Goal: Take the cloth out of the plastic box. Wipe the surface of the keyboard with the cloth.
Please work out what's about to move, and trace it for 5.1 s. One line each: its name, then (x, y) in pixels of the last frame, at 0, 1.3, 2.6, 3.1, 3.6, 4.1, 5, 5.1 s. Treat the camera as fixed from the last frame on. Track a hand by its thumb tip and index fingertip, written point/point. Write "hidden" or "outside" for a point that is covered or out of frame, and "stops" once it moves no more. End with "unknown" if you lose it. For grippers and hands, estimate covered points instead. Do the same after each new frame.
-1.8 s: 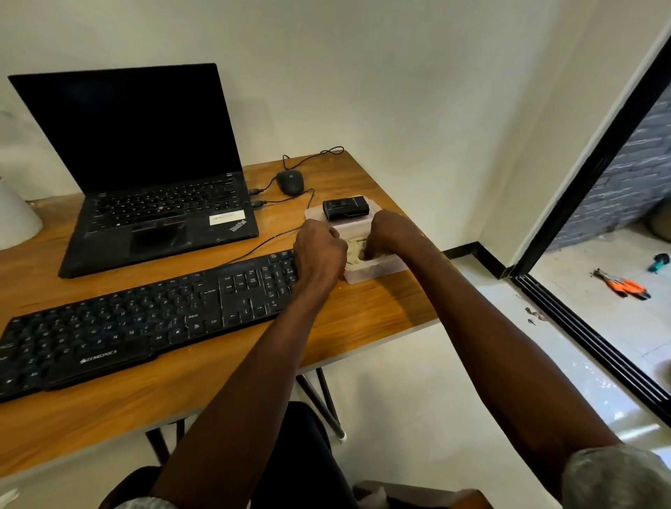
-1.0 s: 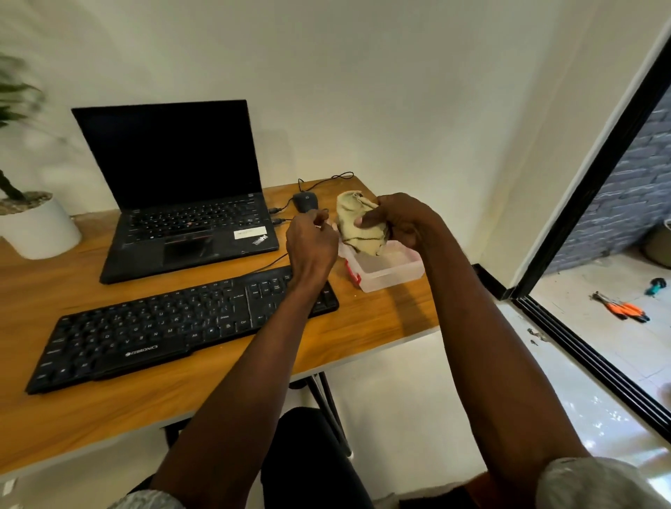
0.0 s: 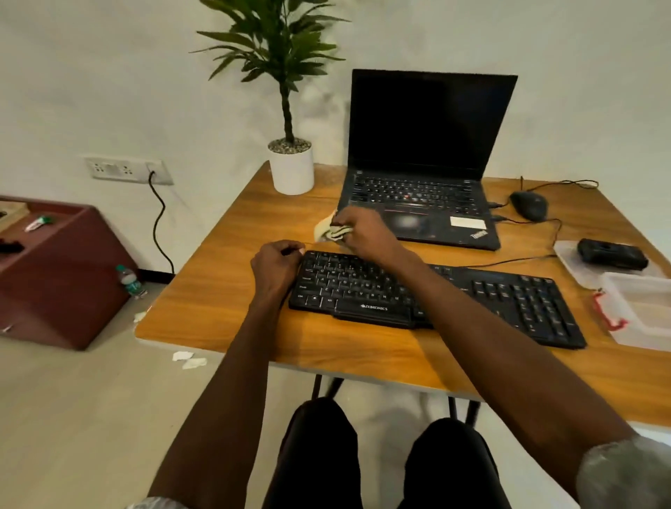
pale yellow cloth: (331, 229) (319, 250) (326, 247) (315, 250) (353, 233) (360, 211) (348, 220) (343, 224)
right hand: (343, 235)/(332, 224) (340, 253)/(325, 250) (345, 246)/(330, 246) (337, 249)/(318, 247) (365, 236)/(363, 195) (360, 211)/(358, 206) (348, 225)/(355, 213) (344, 224)/(354, 213)

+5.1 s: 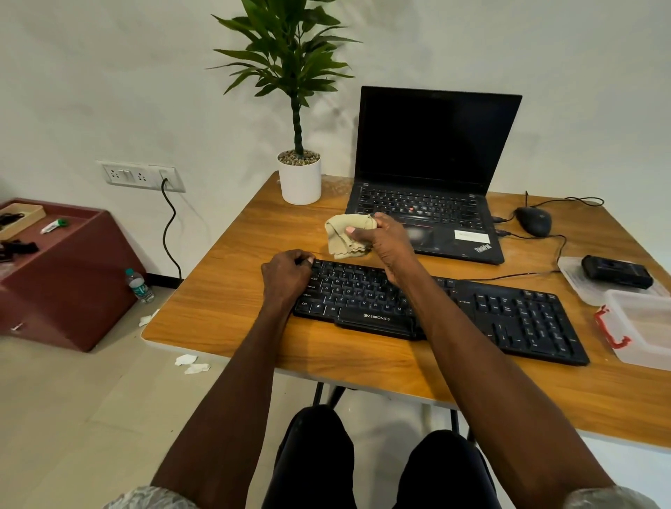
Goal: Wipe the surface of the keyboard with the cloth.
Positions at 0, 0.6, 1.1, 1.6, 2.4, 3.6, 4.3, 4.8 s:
pale yellow cloth: (348, 234) (331, 257) (350, 260) (376, 263) (354, 263) (435, 275) (437, 270) (404, 269)
right hand: (349, 234)/(359, 223) (352, 258)/(331, 254) (365, 258)/(346, 258) (389, 259)/(369, 259) (370, 262)/(350, 255) (449, 276)/(431, 269) (442, 274)/(449, 273) (407, 275)/(415, 273)

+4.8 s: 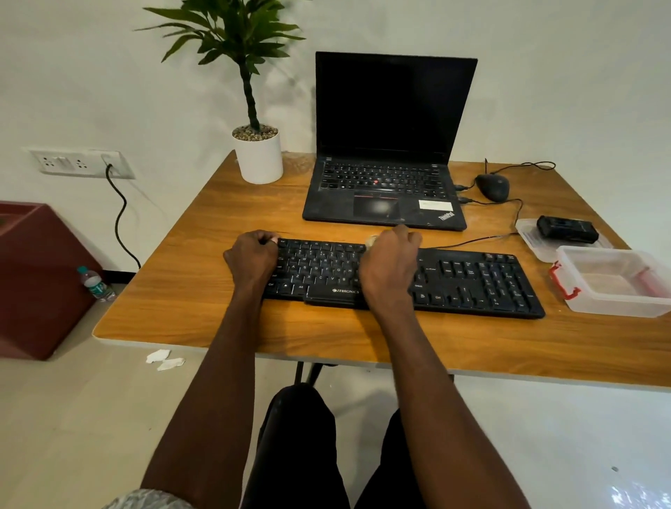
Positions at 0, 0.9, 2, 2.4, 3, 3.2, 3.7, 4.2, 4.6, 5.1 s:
pale yellow cloth: (371, 241) (347, 239) (369, 248) (374, 250) (471, 249) (431, 254) (465, 250) (506, 254) (499, 252) (511, 257)
left hand: (272, 234)/(275, 235) (272, 236)/(276, 237) (268, 235)/(274, 235) (326, 219)/(332, 210) (397, 241)/(392, 245) (408, 241)/(403, 245) (417, 245)/(407, 241) (428, 247)/(412, 247) (436, 244)/(423, 242) (479, 259)/(462, 259)
right hand: (374, 247)/(382, 244) (362, 236)/(355, 239) (379, 248)/(372, 241) (387, 253)/(370, 246) (487, 254)/(472, 251) (428, 251)/(421, 258) (474, 250)/(468, 251) (514, 252)/(506, 253) (515, 262)/(499, 242) (523, 263)/(507, 249)

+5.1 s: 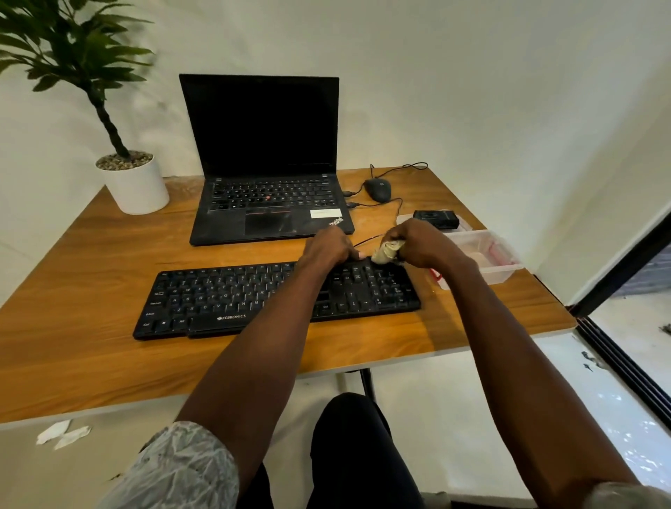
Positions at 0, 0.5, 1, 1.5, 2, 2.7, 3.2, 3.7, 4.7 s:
pale yellow cloth: (387, 252) (387, 253) (396, 267) (401, 280) (411, 297) (387, 258) (376, 259) (373, 267) (380, 295)
left hand: (365, 258)/(350, 260) (362, 257)/(338, 249) stops
right hand: (397, 255)/(383, 245) (396, 253)/(384, 244) (404, 268)/(394, 258) (416, 280)/(399, 268) (426, 294)/(407, 284) (393, 259)/(384, 252) (382, 260)/(374, 251) (380, 269)/(369, 259) (391, 302)/(378, 290)

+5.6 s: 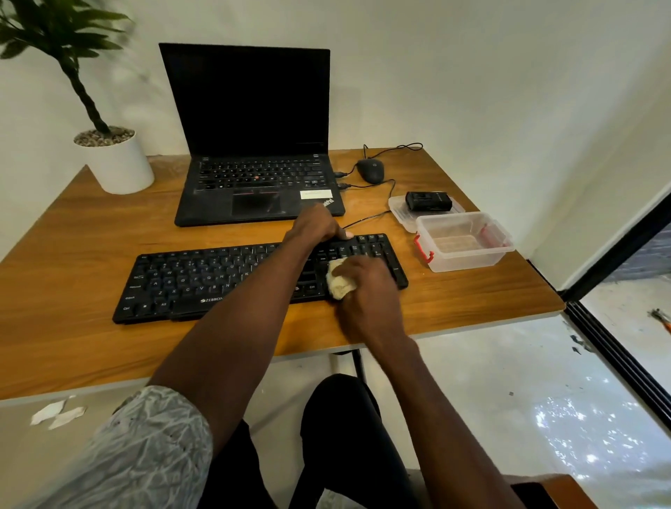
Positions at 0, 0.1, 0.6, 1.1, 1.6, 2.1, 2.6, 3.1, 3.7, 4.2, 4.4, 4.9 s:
pale yellow cloth: (339, 280) (343, 280) (351, 272) (362, 247) (335, 250) (338, 241) (331, 251) (348, 258) (321, 269) (328, 269) (326, 300) (335, 273)
left hand: (352, 237)/(323, 224) (352, 237)/(324, 224) (353, 238)/(324, 228) (336, 239)/(318, 237) (331, 238)/(318, 237) (332, 239)/(313, 234) (332, 238)/(311, 234) (339, 240)/(308, 231) (337, 241)/(309, 234) (337, 240)/(308, 232) stops
right hand: (343, 288)/(338, 267) (351, 289)/(342, 267) (354, 276)/(352, 257) (372, 252)/(372, 234) (340, 249)/(333, 239) (348, 244)/(335, 233) (342, 252)/(328, 243) (352, 254)/(354, 246) (327, 265)/(321, 257) (338, 272)/(322, 264) (336, 294)/(317, 290) (351, 271)/(329, 266)

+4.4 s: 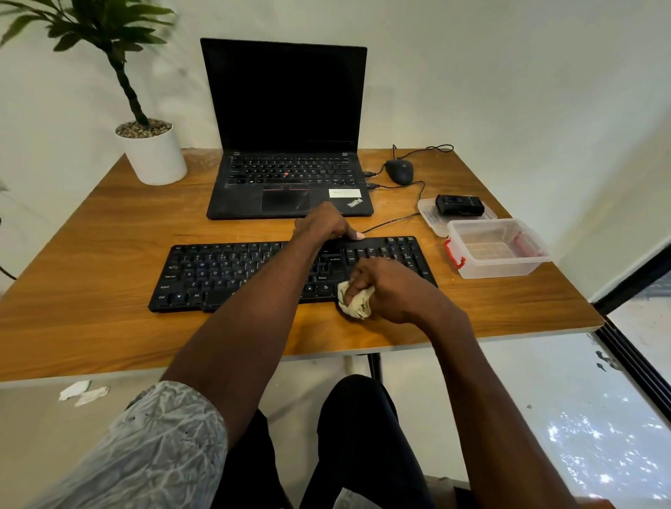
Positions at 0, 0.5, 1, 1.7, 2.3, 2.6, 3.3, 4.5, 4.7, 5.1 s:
pale yellow cloth: (355, 301) (365, 274) (382, 280) (351, 255) (348, 232) (335, 240) (346, 261) (313, 263) (316, 254) (327, 245)
left hand: (365, 239)/(334, 230) (365, 239)/(333, 227) (365, 240)/(332, 227) (341, 240)/(328, 238) (326, 237)/(312, 232) stops
right hand: (365, 296)/(346, 290) (382, 273)/(359, 267) (399, 276)/(381, 265) (359, 257)/(350, 244) (353, 238)/(347, 232) (341, 244)/(331, 234) (358, 263)/(345, 247) (315, 263)/(308, 250) (317, 252)/(313, 243) (340, 242)/(331, 233)

